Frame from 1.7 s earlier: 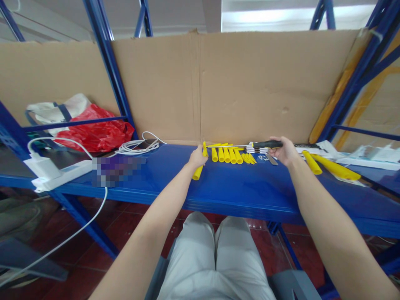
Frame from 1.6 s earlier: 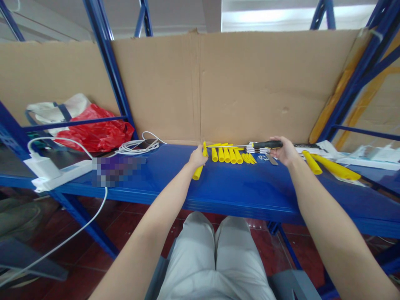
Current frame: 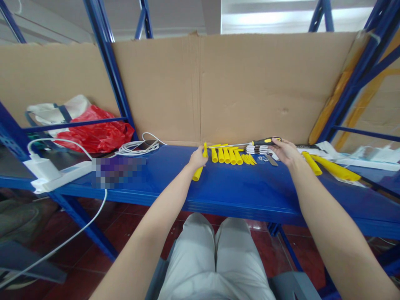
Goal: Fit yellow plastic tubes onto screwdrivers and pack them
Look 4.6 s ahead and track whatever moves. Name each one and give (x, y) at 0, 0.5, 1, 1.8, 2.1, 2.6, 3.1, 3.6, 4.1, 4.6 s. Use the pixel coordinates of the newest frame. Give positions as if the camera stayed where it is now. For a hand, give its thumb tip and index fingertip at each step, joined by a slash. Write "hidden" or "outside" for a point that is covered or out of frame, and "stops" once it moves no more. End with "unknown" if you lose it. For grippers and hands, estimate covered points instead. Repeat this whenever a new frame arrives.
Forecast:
black and yellow screwdriver: (250, 144) (249, 145) (250, 146) (250, 147) (251, 147) (251, 146) (249, 152) (245, 153) (250, 151) (251, 147)

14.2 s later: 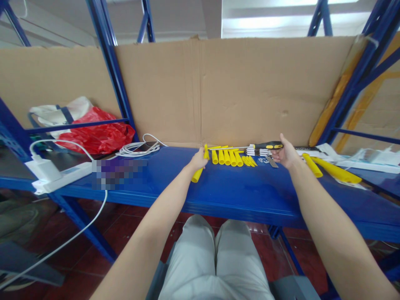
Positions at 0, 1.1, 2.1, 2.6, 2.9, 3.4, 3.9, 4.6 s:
black and yellow screwdriver: (251, 148) (252, 149) (252, 149) (245, 156) (230, 161) (225, 163) (219, 164) (219, 164)
yellow plastic T-shaped tube handle: (200, 168) (200, 168) (200, 167) (200, 166) (203, 166) (222, 163) (240, 163) (237, 167)
right hand: (277, 130)/(273, 144) (273, 136)/(272, 146) (273, 143)/(273, 142) (263, 146)/(262, 147) (244, 161)/(243, 155) (236, 164)/(237, 163) (250, 145)/(254, 147) (247, 148)/(250, 149)

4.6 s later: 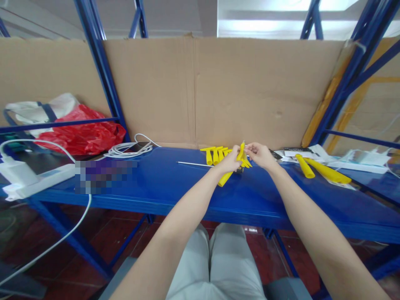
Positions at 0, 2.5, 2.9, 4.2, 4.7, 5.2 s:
yellow plastic T-shaped tube handle: (232, 168) (257, 163) (224, 153) (214, 160) stops
left hand: (240, 162)/(243, 153) (262, 155)/(264, 153) (230, 143)/(229, 137) (219, 161)/(233, 155) stops
right hand: (241, 149)/(245, 151) (276, 153)/(273, 151) unknown

